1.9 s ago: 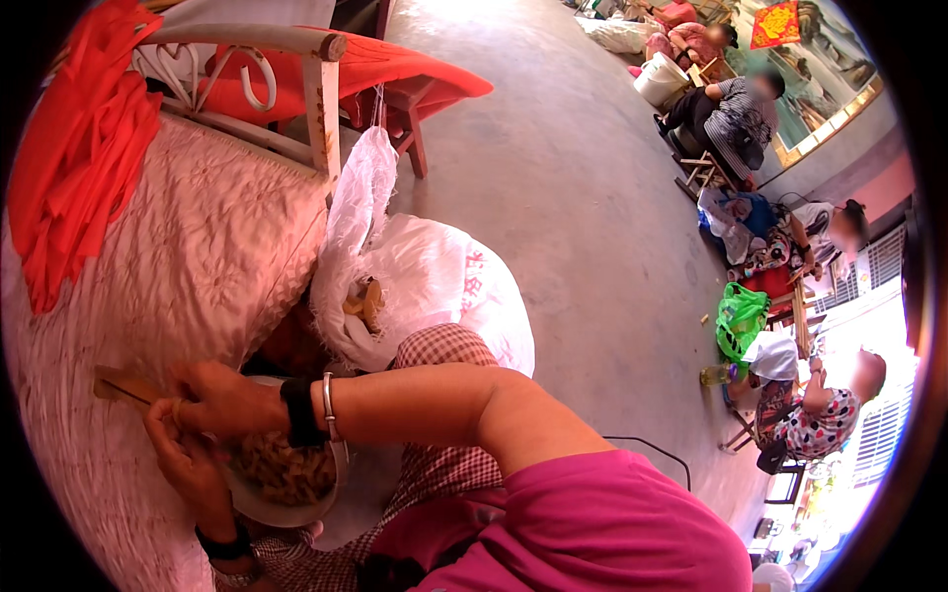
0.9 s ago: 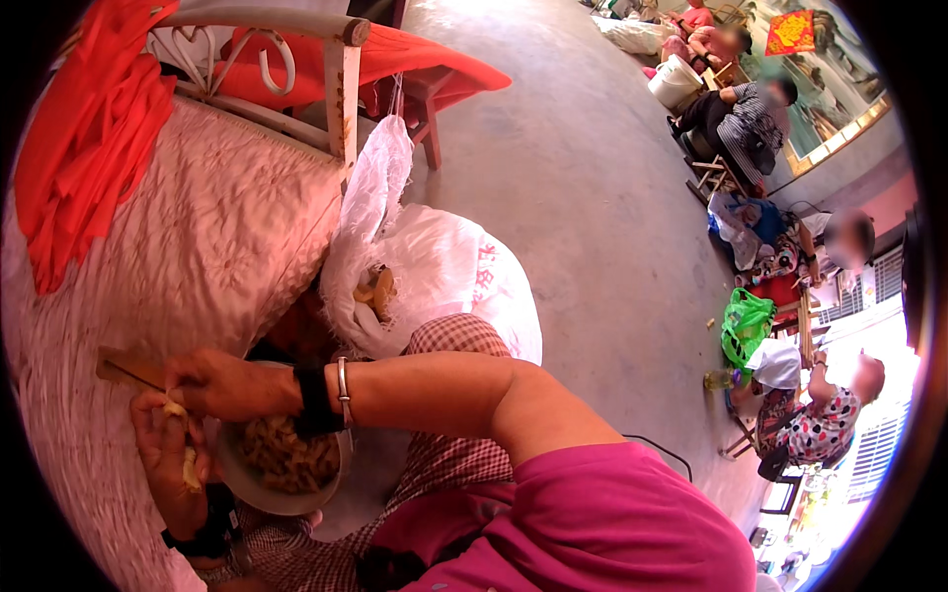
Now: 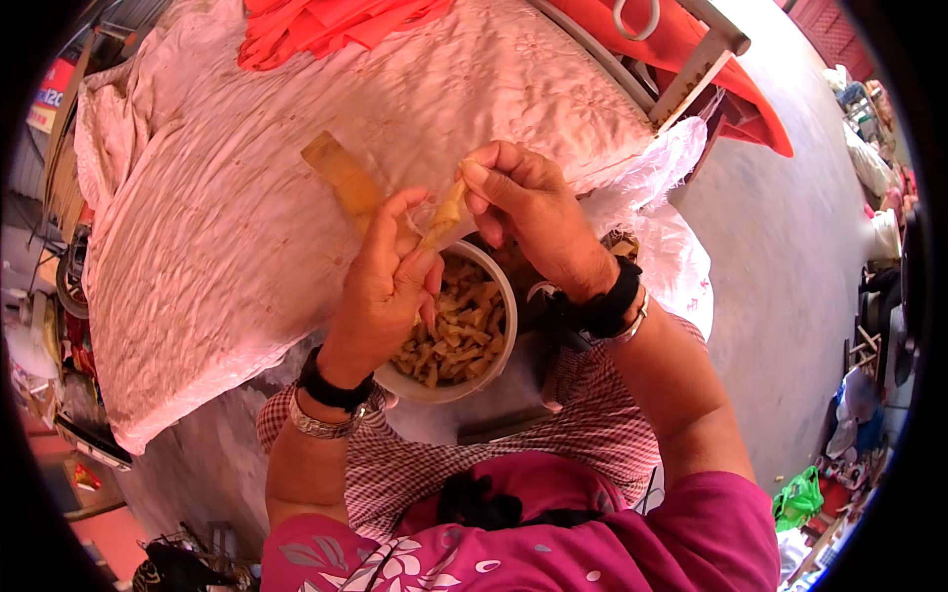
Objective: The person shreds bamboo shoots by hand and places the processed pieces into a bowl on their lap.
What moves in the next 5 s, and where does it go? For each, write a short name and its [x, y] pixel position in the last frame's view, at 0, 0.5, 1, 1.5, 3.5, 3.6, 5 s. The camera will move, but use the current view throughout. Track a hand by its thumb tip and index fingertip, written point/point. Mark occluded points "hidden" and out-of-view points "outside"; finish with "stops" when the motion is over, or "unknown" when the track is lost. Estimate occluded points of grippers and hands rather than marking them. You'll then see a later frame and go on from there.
short pale bamboo shoot strip: [446, 216] [449, 226] [462, 227] [439, 218] hidden hidden hidden
long pale bamboo shoot strip: hidden hidden hidden hidden [610, 267] [611, 269] [615, 209]
left hand: [434, 252]/[426, 198] [421, 242]/[421, 198] [428, 249]/[428, 205] [397, 232]/[402, 199] [438, 355]/[434, 331] [440, 356]/[436, 331] [441, 349]/[442, 319]
right hand: [473, 162]/[466, 178] [433, 228]/[434, 251] [451, 224]/[454, 231] [444, 175]/[437, 205] [615, 246]/[607, 244] [615, 248]/[606, 244] [647, 157]/[648, 196]

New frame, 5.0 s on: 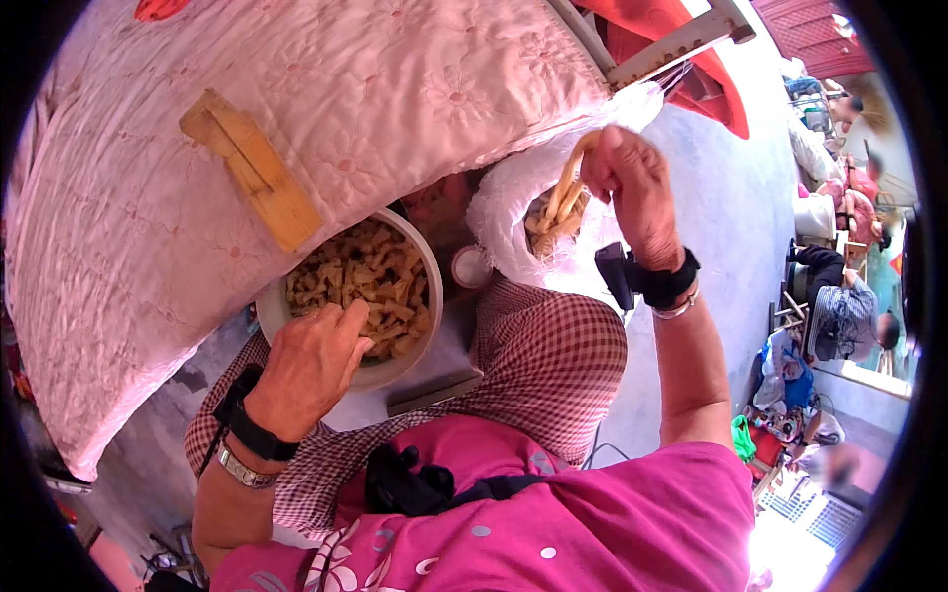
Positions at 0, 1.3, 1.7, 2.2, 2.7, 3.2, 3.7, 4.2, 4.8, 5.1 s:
long pale bamboo shoot strip: [567, 185] [251, 449] [326, 333] [371, 257] [368, 266] [363, 273] [340, 313] [309, 299] [290, 324] [309, 328]
left hand: [362, 346]/[359, 312] [282, 302]/[304, 276] [254, 330]/[284, 297] [351, 308]/[361, 307] [348, 322]/[346, 316] [357, 282]/[386, 289] [293, 265]/[318, 269] [297, 304]/[292, 296] [264, 310]/[269, 292] [314, 320]/[307, 253]

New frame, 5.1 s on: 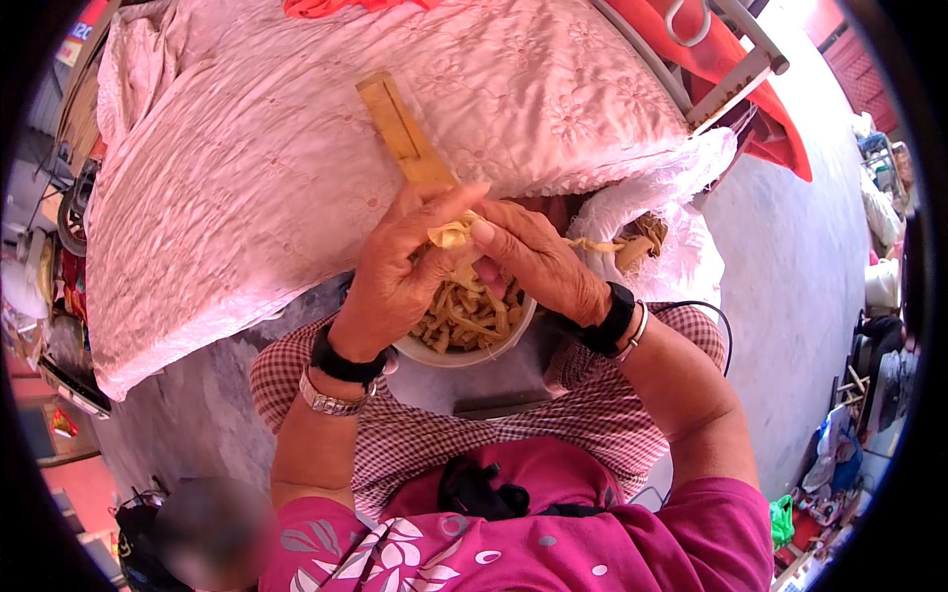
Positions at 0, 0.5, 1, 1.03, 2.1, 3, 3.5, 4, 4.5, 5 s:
long pale bamboo shoot strip: [459, 249] [455, 275] [451, 222] [455, 224] [472, 196] [443, 226] [443, 206] [547, 214] [584, 251] [583, 241]
left hand: [470, 237]/[475, 187] [428, 205]/[492, 208] [375, 176]/[440, 182] [380, 177]/[444, 183] [368, 143]/[383, 148] [409, 205]/[387, 227] [449, 253]/[455, 254] [418, 212]/[413, 199] [351, 223]/[364, 179] [427, 208]/[438, 169]
right hand: [477, 223]/[460, 242] [473, 237]/[473, 214] [489, 223]/[485, 239] [484, 225]/[480, 241] [479, 166]/[499, 182] [456, 210]/[443, 197] [448, 226]/[442, 211] [429, 202]/[432, 220] [427, 208]/[420, 201] [438, 201]/[420, 203]

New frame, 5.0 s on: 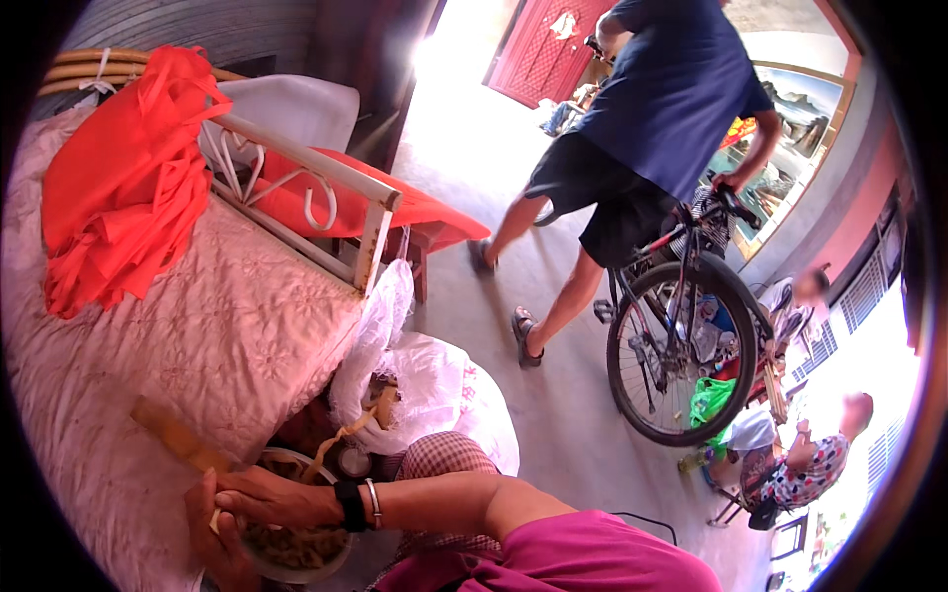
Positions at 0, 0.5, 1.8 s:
left hand: [219, 511]/[208, 476] [193, 511]/[224, 502] [221, 487]/[226, 497]
right hand: [221, 502]/[214, 500] [237, 495]/[232, 489] [244, 505]/[243, 499]

